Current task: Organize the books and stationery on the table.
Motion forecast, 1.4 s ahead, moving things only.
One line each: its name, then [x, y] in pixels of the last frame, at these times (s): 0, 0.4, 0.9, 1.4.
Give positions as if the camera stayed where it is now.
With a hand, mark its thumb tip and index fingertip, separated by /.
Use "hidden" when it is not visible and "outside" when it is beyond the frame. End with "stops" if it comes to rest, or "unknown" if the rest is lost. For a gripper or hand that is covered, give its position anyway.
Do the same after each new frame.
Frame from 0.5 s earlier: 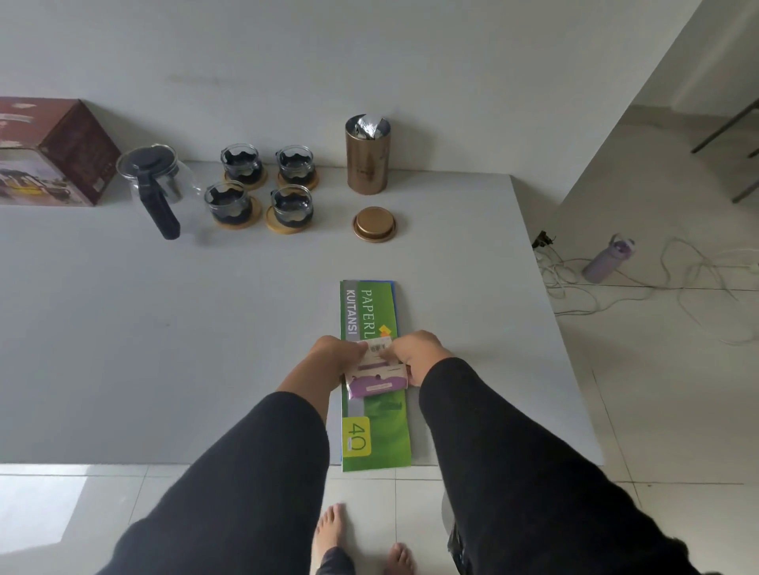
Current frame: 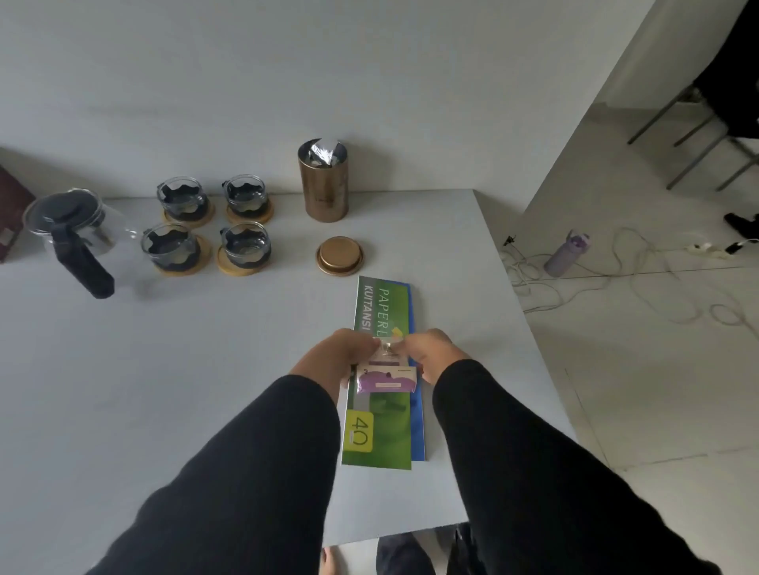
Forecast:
stack of green and blue receipt books with a small pink stationery pack: [383, 370] [418, 267] [404, 248] [401, 248]
left hand: [380, 342]/[369, 353] [405, 241]/[400, 257] [390, 215]/[385, 234] [385, 219]/[369, 212]
right hand: [383, 346]/[398, 351] [416, 238]/[436, 250] [399, 226]/[419, 230] [402, 231]/[425, 211]

